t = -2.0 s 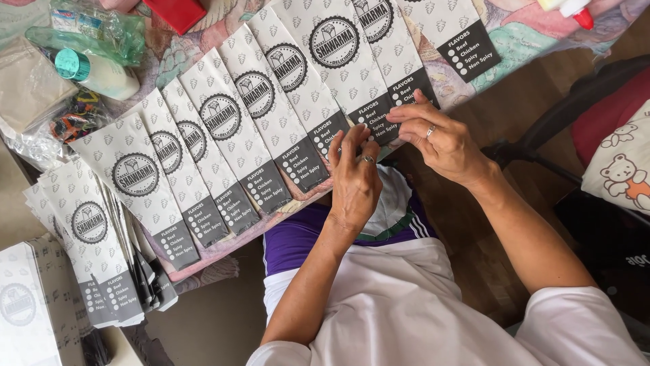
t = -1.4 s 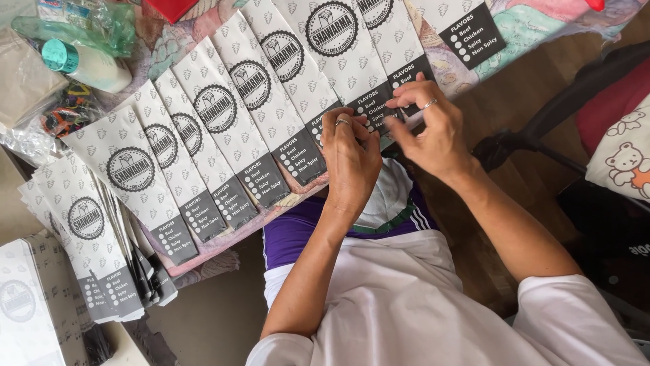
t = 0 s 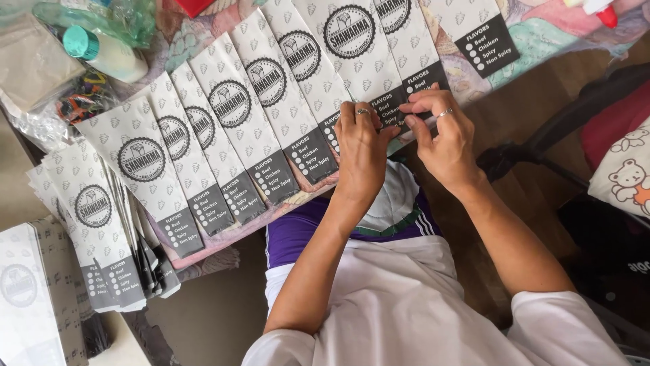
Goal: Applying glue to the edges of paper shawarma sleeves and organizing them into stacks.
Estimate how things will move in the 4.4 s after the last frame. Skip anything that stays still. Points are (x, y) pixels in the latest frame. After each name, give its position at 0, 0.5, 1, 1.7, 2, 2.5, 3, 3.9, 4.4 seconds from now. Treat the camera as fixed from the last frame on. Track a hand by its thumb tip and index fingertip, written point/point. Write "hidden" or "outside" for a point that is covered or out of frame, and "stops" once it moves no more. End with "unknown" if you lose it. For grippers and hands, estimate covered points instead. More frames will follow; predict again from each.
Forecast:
printed paper shawarma sleeve: (357, 51) (357, 49) (358, 52) (384, 38) stops
left hand: (398, 130)/(378, 127) (391, 132)/(378, 128) (384, 138)/(380, 133) (349, 165)/(341, 157) (359, 163)/(351, 158) (356, 158)/(350, 166) (357, 155)/(349, 162) (356, 152)/(345, 148) (360, 153)/(347, 151)
right hand: (404, 111)/(413, 110) (407, 109)/(414, 111) (411, 108)/(413, 109) (362, 159)/(353, 146) (374, 155)/(370, 147) (372, 146)/(374, 147) (364, 142)/(375, 141) (363, 137)/(371, 134) (368, 135)/(371, 135)

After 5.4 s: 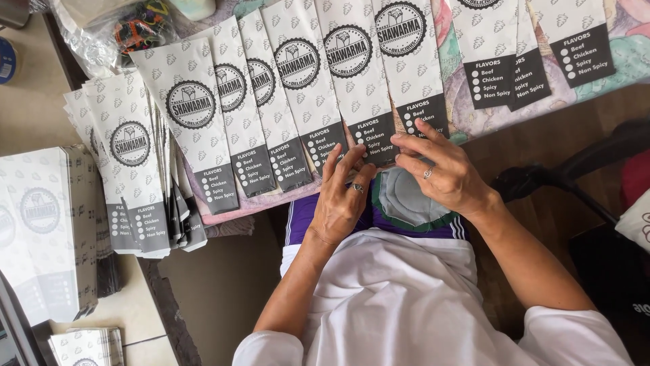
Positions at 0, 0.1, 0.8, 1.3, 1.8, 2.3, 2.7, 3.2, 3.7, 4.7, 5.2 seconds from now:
left hand: (369, 170)/(371, 167) (371, 168)/(371, 167) (370, 157)/(366, 167) (364, 158)/(356, 156) (370, 157)/(358, 151) (367, 155)/(359, 151) (385, 156)/(361, 151) (369, 157)/(359, 154) (327, 181)/(317, 171) (325, 176)/(321, 177) (327, 176)/(319, 178)
right hand: (398, 160)/(396, 160) (398, 158)/(397, 160) (392, 148)/(401, 155) (391, 143)/(395, 138) (393, 140)/(396, 137) (382, 142)/(392, 135) (389, 142)/(393, 135) (384, 141)/(392, 135) (389, 142)/(371, 133) (342, 167)/(347, 171) (336, 166)/(348, 167)

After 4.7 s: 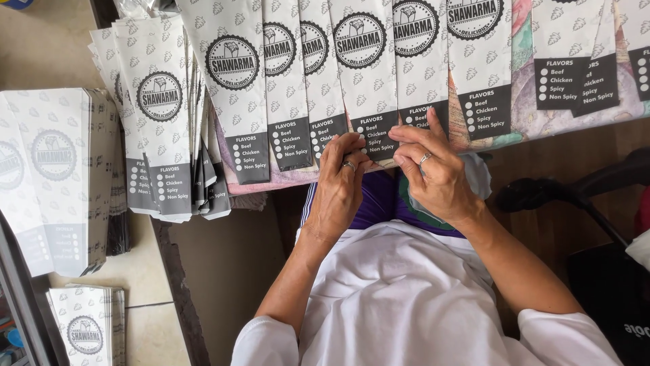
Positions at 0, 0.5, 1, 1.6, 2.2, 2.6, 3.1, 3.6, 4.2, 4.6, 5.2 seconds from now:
printed paper shawarma sleeve: (363, 63) (363, 65) (363, 64) (360, 62) (360, 63) (351, 67) (347, 58) stops
left hand: (369, 159)/(364, 159) (369, 159)/(362, 160) (382, 152)/(363, 151) (370, 151)/(360, 149) (367, 152)/(358, 147) (334, 175)/(329, 162) (331, 173)/(327, 161) (332, 174)/(330, 171) (332, 164)/(326, 169) (325, 164)/(322, 166) (324, 161)/(320, 156)
right hand: (393, 151)/(396, 156) (385, 150)/(400, 152) (392, 145)/(398, 147) (393, 143)/(395, 138) (383, 144)/(391, 133) (387, 149)/(375, 134) (348, 170)/(345, 156) (355, 167)/(355, 167) (352, 157)/(360, 164) (350, 154)/(354, 149) (337, 158)/(350, 146)

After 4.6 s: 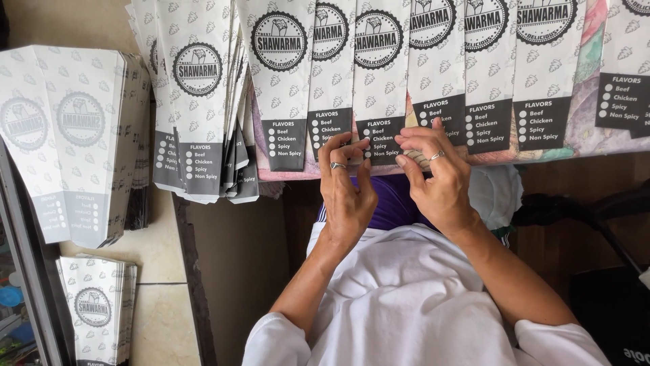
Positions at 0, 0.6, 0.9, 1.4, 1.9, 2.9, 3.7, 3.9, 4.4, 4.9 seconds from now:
printed paper shawarma sleeve: (331, 58) (331, 58) (331, 58) (331, 58) (339, 59) (358, 67) stops
printed paper shawarma sleeve: (380, 64) (380, 64) (380, 65) (380, 64) (395, 59) (419, 55) stops
left hand: (365, 159)/(363, 161) (365, 155)/(363, 149) (387, 155)/(366, 145) (364, 156)/(362, 147) (385, 160)/(361, 137) (354, 172)/(353, 168) (350, 163)/(349, 167) (351, 159)/(347, 165) (345, 160)/(333, 153) (343, 156)/(333, 153)
right hand: (396, 152)/(401, 146) (382, 154)/(399, 143) (393, 153)/(401, 143) (391, 152)/(400, 142) (413, 151)/(401, 139) (375, 167)/(374, 165) (375, 157)/(382, 164) (373, 156)/(382, 163) (372, 153)/(379, 154) (371, 153)/(376, 153)

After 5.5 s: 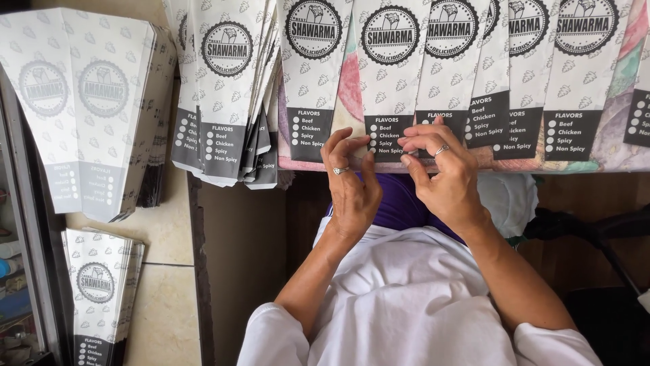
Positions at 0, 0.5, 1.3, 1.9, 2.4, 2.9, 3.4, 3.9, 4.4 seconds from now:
printed paper shawarma sleeve: (312, 59) (329, 58) (351, 64) (361, 46) (354, 46) (350, 47) (346, 54) stops
printed paper shawarma sleeve: (390, 62) (399, 61) (417, 55) stops
left hand: (369, 151)/(362, 144) (378, 145)/(353, 124) (345, 169)/(339, 154) (343, 147)/(339, 139) (340, 140)/(337, 134) (345, 153)/(338, 130) (341, 160)/(334, 131) (340, 162)/(327, 125) (341, 153)/(329, 124)
right hand: (400, 153)/(405, 150) (407, 155)/(402, 142) (363, 166)/(364, 159) (546, 116)/(543, 125) unknown

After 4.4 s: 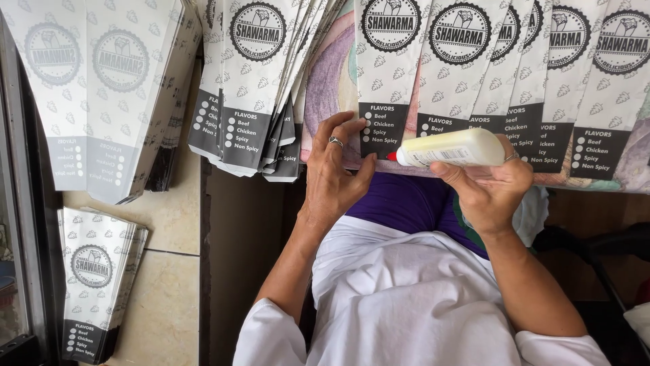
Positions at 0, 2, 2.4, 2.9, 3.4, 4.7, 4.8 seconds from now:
left hand: (370, 154)/(363, 124) (376, 164)/(377, 141) (370, 165)/(374, 160) (368, 163)/(376, 161) (375, 156)/(370, 160) (357, 147)/(348, 132) (360, 147)/(350, 133)

